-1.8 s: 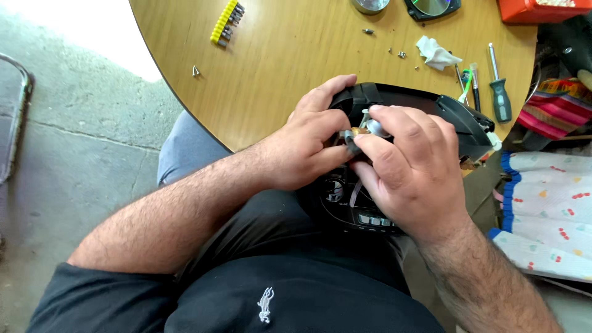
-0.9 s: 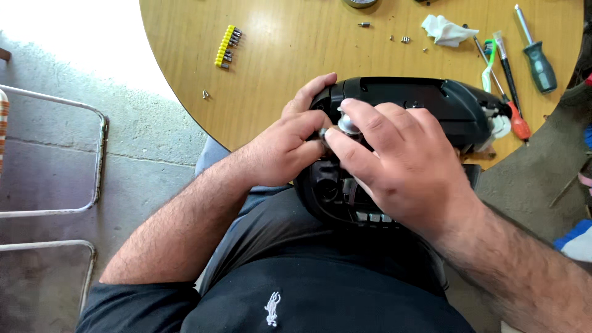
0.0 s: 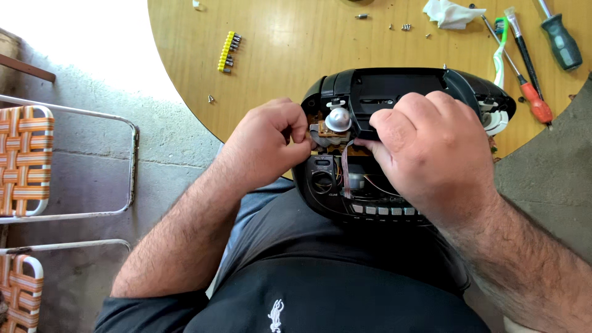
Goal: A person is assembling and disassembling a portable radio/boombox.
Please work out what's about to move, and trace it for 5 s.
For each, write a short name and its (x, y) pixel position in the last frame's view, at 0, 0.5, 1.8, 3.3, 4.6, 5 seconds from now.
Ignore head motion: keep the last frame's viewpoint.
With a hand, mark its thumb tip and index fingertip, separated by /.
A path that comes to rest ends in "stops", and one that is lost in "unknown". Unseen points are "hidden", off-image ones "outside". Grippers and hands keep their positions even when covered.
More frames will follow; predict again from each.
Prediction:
black portable CD radio boombox: (400, 145) (388, 144) (364, 146) (363, 148) (369, 146) (373, 145)
left hand: (301, 145)/(292, 143) (309, 145)/(315, 138) (314, 143)/(317, 139) (306, 146)/(311, 135) (297, 142)/(303, 128) (302, 142)/(307, 124)
right hand: (363, 139)/(391, 134) (370, 128)/(390, 125) (328, 129)/(321, 122) (319, 137)/(323, 124) (334, 134)/(320, 125) (327, 137)/(319, 123)

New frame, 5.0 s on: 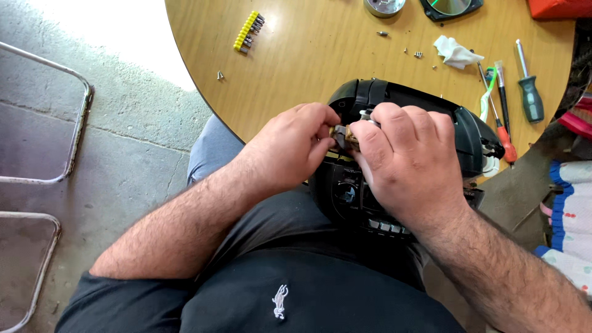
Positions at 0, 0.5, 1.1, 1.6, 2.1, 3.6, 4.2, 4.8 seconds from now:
black portable CD radio boombox: (403, 157) (408, 157) (408, 157) (411, 158) (415, 159) (403, 157) (399, 152) (389, 149)
left hand: (328, 141)/(335, 124) (326, 131)/(334, 125) (321, 129)/(328, 127) (333, 134)/(335, 132) (338, 135)/(335, 134) (344, 141)/(341, 136) (338, 139)/(340, 137) (340, 130)/(327, 139)
right hand: (358, 141)/(360, 126) (372, 136)/(363, 125) (371, 145)/(365, 126) (370, 140)/(368, 125) (374, 138)/(371, 127) (391, 192)/(418, 88) (396, 180)/(415, 82) (395, 181)/(411, 81)

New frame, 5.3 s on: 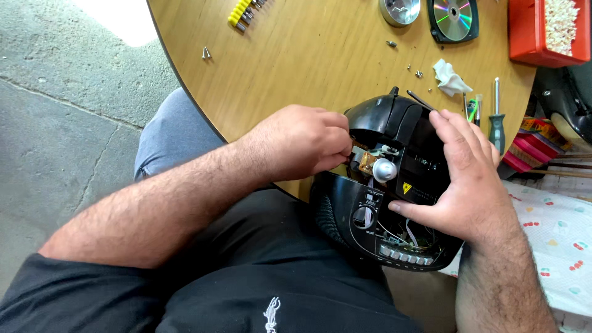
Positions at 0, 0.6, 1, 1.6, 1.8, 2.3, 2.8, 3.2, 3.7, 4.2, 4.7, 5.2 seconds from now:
black portable CD radio boombox: (396, 181) (399, 183) (397, 180) (392, 174) (391, 176) (400, 182) (403, 180) (399, 180) (409, 181) (420, 183) (406, 179) (410, 176)
left hand: (342, 157)/(337, 155) (342, 159)/(340, 151) (343, 160)/(346, 145) (344, 154)/(340, 157) (343, 153)/(328, 153) (344, 163)/(334, 154) (343, 161)/(341, 131) (349, 158)/(343, 120) (324, 204)/(329, 156) (341, 168)/(336, 141) (326, 137)/(325, 141) (342, 150)/(344, 127)
right hand: (393, 211)/(431, 114) (397, 211)/(432, 115) (396, 212)/(427, 114) (395, 210)/(419, 112) (394, 211)/(421, 113) (395, 209)/(424, 116) (397, 209)/(426, 115) (396, 213)/(427, 122) (468, 235)/(489, 206) (467, 250)/(468, 220) (458, 237)/(465, 218) (445, 243)/(453, 208)

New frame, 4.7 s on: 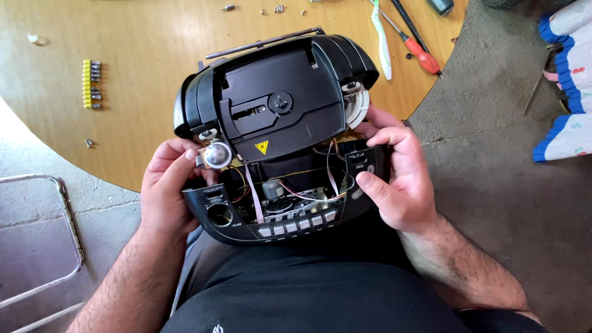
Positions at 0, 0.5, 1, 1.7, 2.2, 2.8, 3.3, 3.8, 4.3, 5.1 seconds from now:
black portable CD radio boombox: (282, 143) (288, 136) (273, 142) (270, 139) (277, 142) (281, 144) (279, 147) (276, 146) (269, 148) (267, 145)
left hand: (193, 152)/(195, 156) (186, 165)/(207, 130) (171, 178)/(192, 129) (173, 173)/(185, 129) (199, 161)/(182, 160) (216, 152)/(181, 91) (209, 163)/(184, 88) (200, 157)/(184, 95) (202, 159)/(186, 101) (206, 153)/(178, 101)
right hand: (361, 176)/(371, 145) (362, 185)/(377, 131) (363, 201)/(378, 155) (358, 199)/(369, 146) (358, 198)/(362, 141) (358, 184)/(365, 140) (365, 181)/(376, 158) (365, 182)/(375, 159) (319, 183)/(332, 162) (321, 179)/(299, 157)

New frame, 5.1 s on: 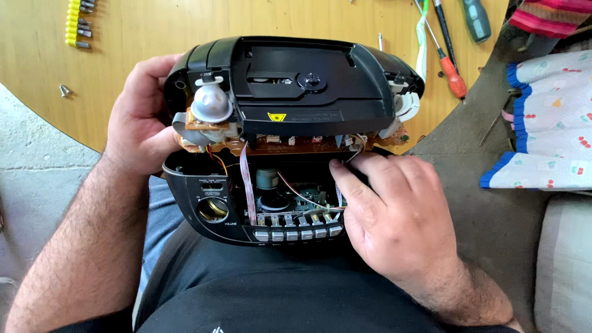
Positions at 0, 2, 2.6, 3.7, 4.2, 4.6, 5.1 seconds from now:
black portable CD radio boombox: (291, 141) (289, 155) (284, 150) (283, 150) (281, 146) (282, 142) (286, 145)
left hand: (207, 134)/(183, 62) (188, 124)/(177, 88) (178, 142)/(161, 60) (154, 128)/(135, 62) (154, 142)/(138, 81) (161, 137)/(149, 67) (164, 140)/(149, 77)
right hand: (350, 190)/(332, 162) (392, 183)/(411, 142) (386, 199)/(429, 175) (384, 215)/(427, 183) (382, 213)/(432, 183) (376, 200)/(420, 158) (378, 200)/(426, 159)

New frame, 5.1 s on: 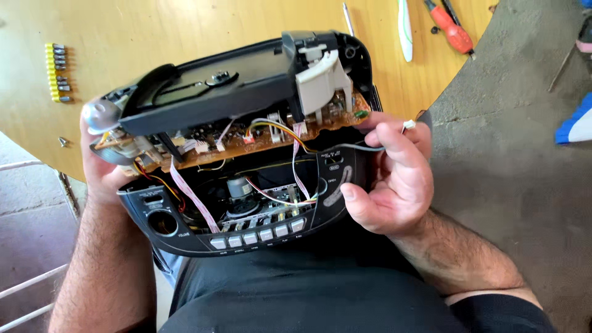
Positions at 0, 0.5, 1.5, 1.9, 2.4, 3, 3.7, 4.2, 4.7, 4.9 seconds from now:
black portable CD radio boombox: (240, 143) (241, 155) (256, 158) (253, 163) (234, 156) (233, 157) (267, 149) (267, 144) (256, 146) (254, 144)
left hand: (138, 160)/(113, 105) (155, 170)/(122, 109) (160, 170)/(121, 109) (162, 172)/(131, 106) (162, 177)/(133, 110) (155, 176)/(128, 109) (161, 171)/(124, 111) (168, 163)/(129, 111) (163, 167)/(129, 108) (164, 166)/(129, 106)
right hand: (348, 185)/(387, 129) (356, 197)/(392, 137) (384, 195)/(436, 120) (378, 202)/(433, 145) (359, 199)/(412, 149) (354, 200)/(403, 144) (384, 190)/(437, 122) (383, 184)/(442, 111) (370, 186)/(417, 112) (367, 185)/(413, 114)

